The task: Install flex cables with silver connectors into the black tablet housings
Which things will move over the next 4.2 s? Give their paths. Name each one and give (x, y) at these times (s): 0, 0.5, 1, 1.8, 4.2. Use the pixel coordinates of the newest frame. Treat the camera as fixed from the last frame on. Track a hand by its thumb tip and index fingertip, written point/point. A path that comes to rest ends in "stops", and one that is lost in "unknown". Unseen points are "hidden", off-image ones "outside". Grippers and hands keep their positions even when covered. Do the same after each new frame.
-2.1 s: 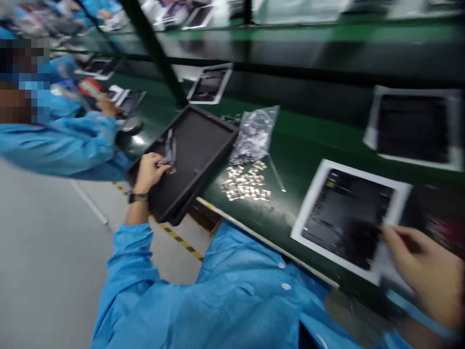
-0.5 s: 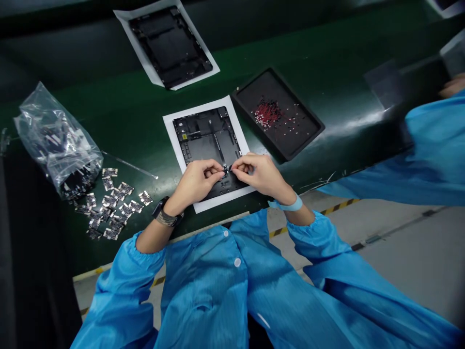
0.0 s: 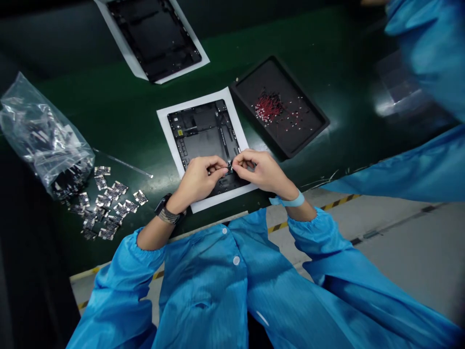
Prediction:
black tablet housing on white sheet: (206, 147) (206, 147) (206, 147) (206, 147) (80, 49)
black tablet housing on white sheet: (154, 36) (154, 36) (154, 36) (154, 36) (213, 156)
flex cable with silver connector: (225, 147) (223, 144) (224, 144) (225, 145) (87, 38)
left hand: (228, 170)/(228, 171) (228, 168)/(229, 168) (228, 169)/(229, 170) (228, 169)/(229, 170) outside

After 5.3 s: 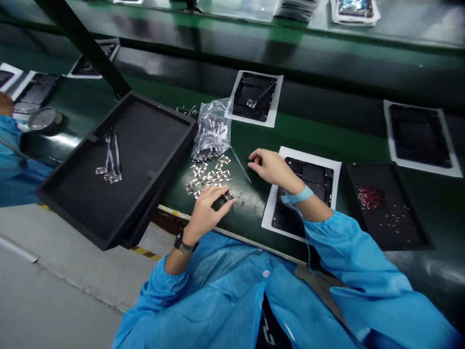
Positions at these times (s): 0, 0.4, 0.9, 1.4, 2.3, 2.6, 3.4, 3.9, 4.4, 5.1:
flex cable with silver connector: (240, 164) (231, 145) (232, 148) (237, 157) (255, 195) (257, 198) (257, 200) (255, 199) (265, 227) (281, 212)
small silver connector board: (227, 197) (214, 198) (210, 191) (208, 189) (241, 198) (244, 201) (245, 203) (258, 199) (257, 198) (276, 191)
left hand: (232, 201)/(233, 188) (217, 203)/(217, 192) (205, 190)/(214, 185) (203, 184)/(215, 185) (244, 203)/(247, 201) (246, 206)/(250, 206) (248, 208)/(252, 213) (261, 206)/(260, 203) (262, 195)/(259, 193) (281, 191)/(273, 185)
right hand: (250, 162)/(249, 159) (228, 149)/(229, 145) (230, 149)/(232, 146) (236, 154)/(234, 153) (247, 198)/(252, 200) (249, 200)/(253, 202) (254, 205)/(258, 208) (264, 203)/(264, 208) (384, 191)/(379, 186) (419, 163)/(412, 165)

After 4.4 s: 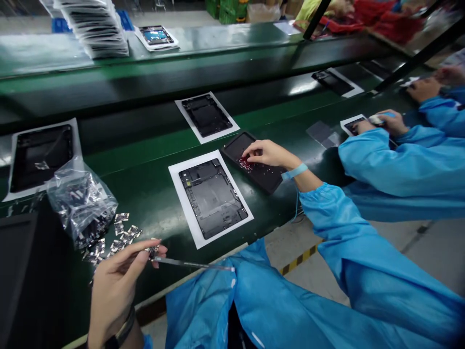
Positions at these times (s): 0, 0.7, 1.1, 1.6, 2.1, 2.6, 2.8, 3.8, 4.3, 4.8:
flex cable with silver connector: (187, 264) (193, 236) (198, 231) (194, 232) (195, 238) (200, 236) (201, 236) (182, 213) (219, 189) (224, 187)
small silver connector board: (153, 252) (169, 228) (184, 217) (192, 212) (195, 213) (196, 212) (197, 212) (154, 213) (211, 204) (223, 204)
left hand: (151, 248)/(157, 242) (168, 227)/(165, 223) (187, 215)/(186, 210) (192, 213)/(192, 209) (193, 214)/(194, 211) (196, 212)/(195, 209) (196, 212)/(196, 209) (161, 214)/(154, 211) (216, 205)/(208, 202) (225, 206)/(219, 200)
right hand: (247, 159)/(245, 157) (242, 135)/(243, 137) (238, 151)/(238, 152) (199, 212)/(200, 215) (201, 212)/(203, 216) (201, 210)/(203, 213) (203, 210)/(205, 214) (225, 191)/(226, 193) (232, 205)/(231, 202) (235, 207)/(233, 206)

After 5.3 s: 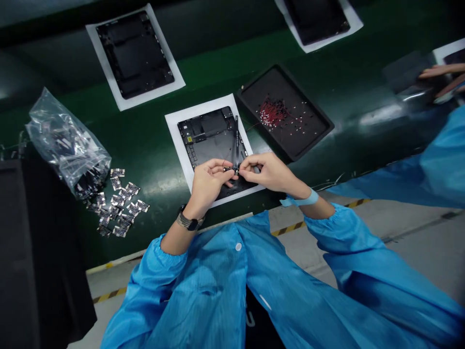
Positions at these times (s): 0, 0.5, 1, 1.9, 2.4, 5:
black tablet housing on white sheet: (216, 152) (216, 152) (216, 152) (216, 152) (216, 152) (39, 17)
flex cable with silver connector: (237, 145) (241, 146) (242, 145) (242, 146) (230, 149) outside
small silver connector board: (234, 169) (238, 169) (239, 169) (240, 172) (226, 174) (56, 32)
left hand: (237, 172)/(232, 167) (240, 171)/(235, 166) (244, 171)/(237, 168) (245, 174)/(237, 170) (212, 154)/(209, 154) (11, 57)/outside
right hand: (243, 174)/(241, 177) (245, 172)/(244, 176) (245, 172)/(246, 176) (244, 173)/(245, 177) (251, 151)/(247, 148) (157, 59)/(142, 96)

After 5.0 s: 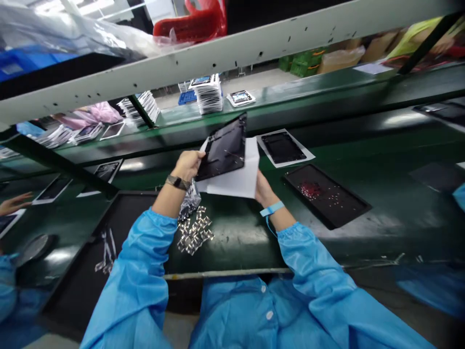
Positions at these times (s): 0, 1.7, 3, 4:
black tablet housing on white sheet: (222, 150) (219, 167) stops
flex cable with silver connector: (235, 141) (226, 166) stops
flex cable with silver connector: hidden (202, 233) (259, 215) (263, 215)
small silver connector board: (230, 155) (222, 171) stops
left hand: (210, 159)/(206, 161) (213, 234)/(211, 228) (261, 229)/(261, 230) (262, 230)/(266, 230)
right hand: (256, 162)/(240, 172) (261, 226)/(262, 227) (266, 229)/(268, 232) (267, 229)/(269, 232)

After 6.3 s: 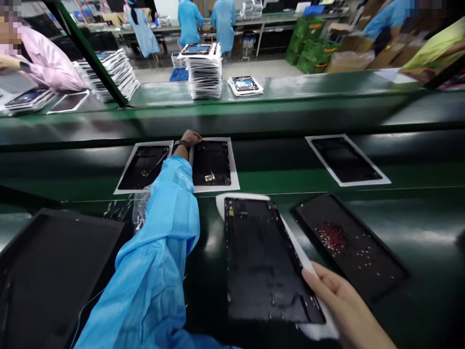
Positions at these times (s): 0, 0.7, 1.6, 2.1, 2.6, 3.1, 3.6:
black tablet housing on white sheet: (211, 163) (199, 190) stops
flex cable with silver connector: (206, 169) (194, 186) stops
flex cable with silver connector: hidden outside (185, 315) (266, 291) (271, 282) (264, 277) (269, 279)
left hand: (207, 135)/(204, 135) outside unknown

